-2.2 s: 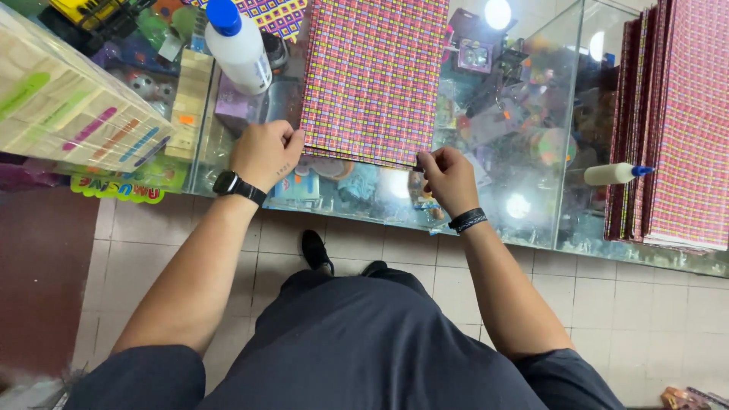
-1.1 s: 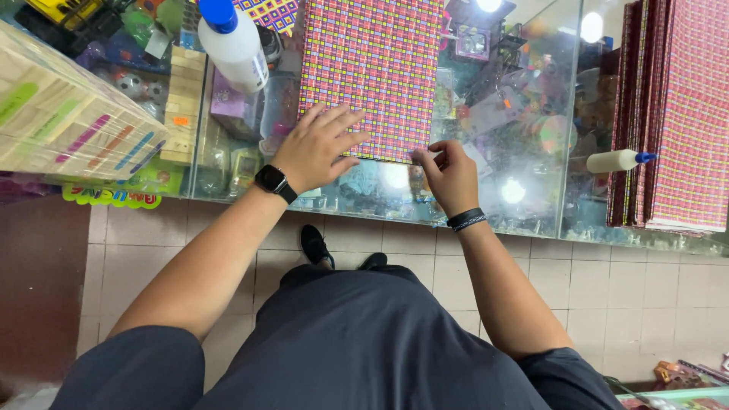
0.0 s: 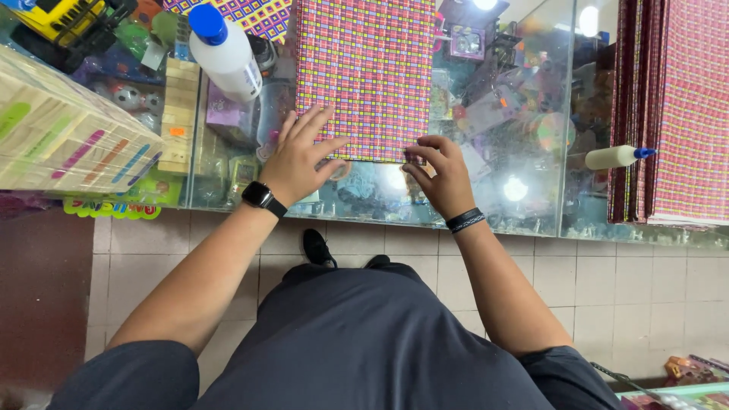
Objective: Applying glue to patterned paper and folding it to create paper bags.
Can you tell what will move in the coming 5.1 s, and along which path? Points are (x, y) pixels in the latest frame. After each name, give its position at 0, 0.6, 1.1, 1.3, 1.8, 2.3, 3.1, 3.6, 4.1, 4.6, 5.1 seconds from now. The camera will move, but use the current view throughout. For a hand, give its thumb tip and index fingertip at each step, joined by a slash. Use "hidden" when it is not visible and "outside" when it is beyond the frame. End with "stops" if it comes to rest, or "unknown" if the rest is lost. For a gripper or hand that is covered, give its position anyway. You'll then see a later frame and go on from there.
left hand: (345, 162)/(349, 140) (338, 159)/(340, 135) (353, 172)/(360, 140) (363, 192)/(373, 148) (353, 204)/(357, 149) (328, 204)/(315, 142) (304, 151)/(299, 137) (307, 152)/(299, 119) (308, 151)/(297, 104) (307, 140)/(293, 111) (307, 145)/(302, 123)
right hand: (404, 164)/(408, 149) (408, 166)/(411, 148) (397, 174)/(394, 150) (360, 194)/(370, 151) (366, 205)/(376, 153) (392, 206)/(405, 156) (408, 167)/(414, 154) (408, 165)/(415, 148) (406, 164)/(414, 147) (407, 157)/(416, 140) (408, 157)/(408, 144)

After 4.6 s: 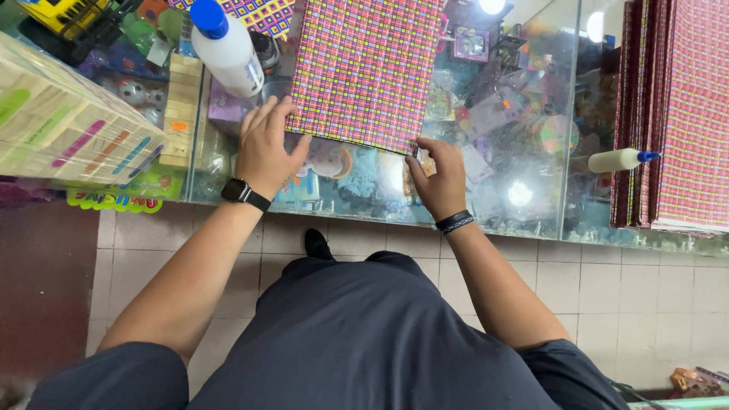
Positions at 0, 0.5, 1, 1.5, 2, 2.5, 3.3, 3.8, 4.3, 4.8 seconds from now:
pink plaid paper bag: (367, 61) (365, 60) (357, 64) (352, 57) (338, 38) (307, 24) stops
pink plaid folded paper sheet: (697, 114) (697, 114) (697, 114) (697, 114) (697, 114) (697, 114) (697, 114) (723, 132) (683, 133) (615, 165)
left hand: (308, 138)/(294, 108) (307, 142)/(303, 121) (347, 152)/(354, 121) (343, 148)/(352, 113) (343, 149)/(346, 109) (332, 141)/(339, 106) (513, 198)/(524, 181) (533, 189)/(538, 175) outside/(706, 106) (648, 90)/(622, 113)
right hand: (407, 157)/(416, 140) (408, 156)/(408, 144) (382, 178)/(389, 144) (373, 185)/(389, 142) (404, 197)/(420, 153) (647, 198)/(650, 184) (653, 210)/(667, 191) outside (706, 230)/(708, 234) (625, 268)/(634, 274)

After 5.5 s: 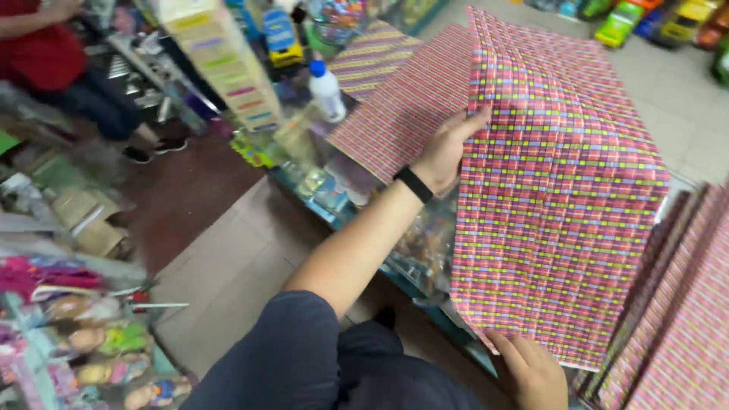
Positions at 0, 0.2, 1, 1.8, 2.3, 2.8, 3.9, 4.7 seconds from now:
pink plaid folded paper sheet: (552, 188) (480, 157) (422, 185) (415, 176) (427, 179) stops
small glue bottle with blue nozzle: (594, 303) (594, 303) (594, 303) (612, 269) (623, 247) (641, 238) (694, 253) (639, 237)
left hand: (488, 113)/(502, 111) (410, 131)/(418, 125) (363, 184)/(361, 206) (527, 267)/(551, 253) (546, 254)/(562, 227) (543, 254)/(564, 218) (547, 247)/(564, 218) (546, 247)/(564, 217)
right hand: (502, 351)/(492, 334) (481, 323)/(480, 308) (507, 305)/(516, 281) (607, 298)/(621, 293) (658, 242)/(612, 241) (683, 240)/(626, 228) (700, 260)/(686, 230) (634, 226)/(645, 223)

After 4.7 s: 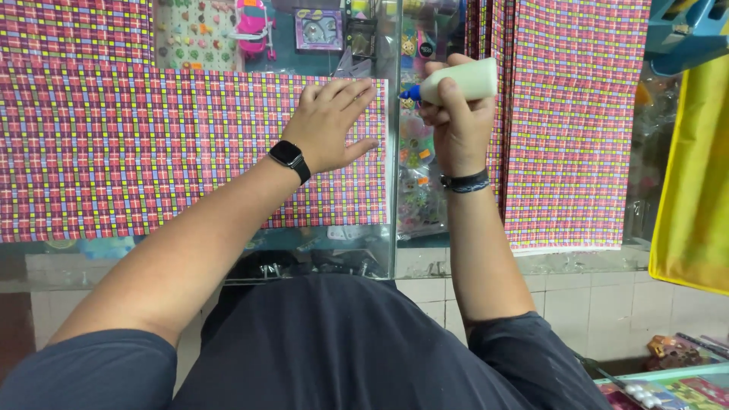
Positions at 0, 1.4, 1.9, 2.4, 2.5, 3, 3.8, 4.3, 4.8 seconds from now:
pink plaid folded paper sheet: (185, 153) (185, 153) (185, 153) (185, 153) (185, 153) (185, 153) (297, 187) (269, 254) (281, 253)
small glue bottle with blue nozzle: (456, 83) (417, 104) (420, 149) (423, 201) (423, 208) (430, 184) (455, 148) stops
left hand: (377, 142)/(374, 90) (376, 141)/(370, 94) (369, 135)/(369, 99) (366, 136)/(371, 99) (366, 135)/(370, 100) (348, 135)/(352, 89) (332, 164)/(319, 115) (285, 226)/(275, 187) (276, 253)/(279, 225)
right hand: (447, 81)/(454, 62) (401, 101)/(409, 89) (403, 149)/(411, 136) (404, 203)/(411, 188) (404, 211)/(411, 196) (414, 171)/(421, 168) (310, 311)/(318, 291) (270, 311)/(272, 300) (326, 309)/(328, 295)

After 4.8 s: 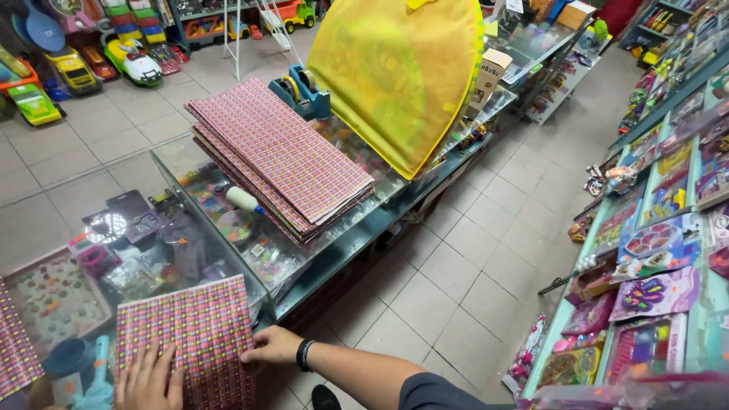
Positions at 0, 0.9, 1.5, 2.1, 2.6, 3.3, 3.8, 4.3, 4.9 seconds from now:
pink plaid folded paper sheet: (186, 359) (195, 318) (171, 315) (156, 325) (162, 325) stops
left hand: (184, 366)/(173, 343) (168, 356)/(175, 339) (159, 339)/(136, 292) (156, 334)/(152, 298) (154, 333)/(154, 305) (171, 333)/(169, 310) (170, 325)/(176, 312) (165, 321)/(175, 312) (173, 320)/(189, 303)
right hand: (241, 358)/(243, 355) (223, 281)/(217, 252) (208, 284)/(205, 262) (162, 313)/(165, 280) (164, 311)/(163, 287) (161, 309)/(163, 291) (178, 304)/(179, 281) (180, 309)/(184, 280) (182, 309)/(180, 285)

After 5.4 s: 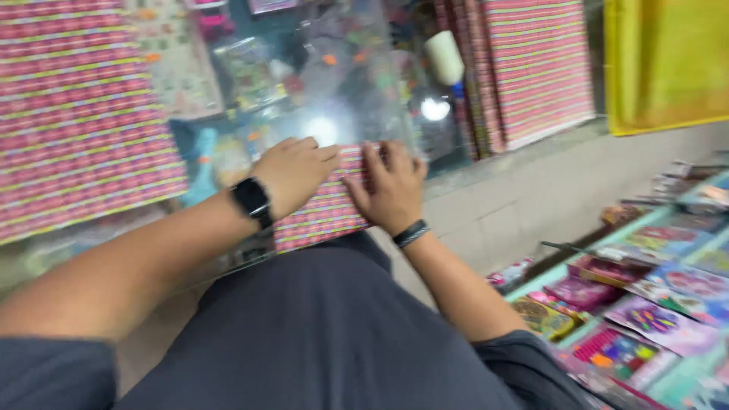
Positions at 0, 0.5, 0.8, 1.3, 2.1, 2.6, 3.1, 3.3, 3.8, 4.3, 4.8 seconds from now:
left hand: (312, 181)/(333, 166) (299, 180)/(331, 157) (307, 187)/(330, 159) (306, 193)/(316, 163) (271, 163)/(273, 153) (267, 158)/(267, 158) (262, 159)/(259, 164) (275, 162)/(281, 156) (273, 163)/(290, 152) (251, 175)/(269, 148) (254, 176)/(264, 151)
right hand: (346, 179)/(364, 144) (348, 184)/(365, 145) (342, 179)/(349, 148) (330, 178)/(346, 147) (331, 178)/(315, 144) (327, 175)/(301, 149) (324, 175)/(292, 149) (324, 175)/(290, 149) (327, 175)/(310, 147) (342, 177)/(356, 142) (352, 186)/(366, 143)

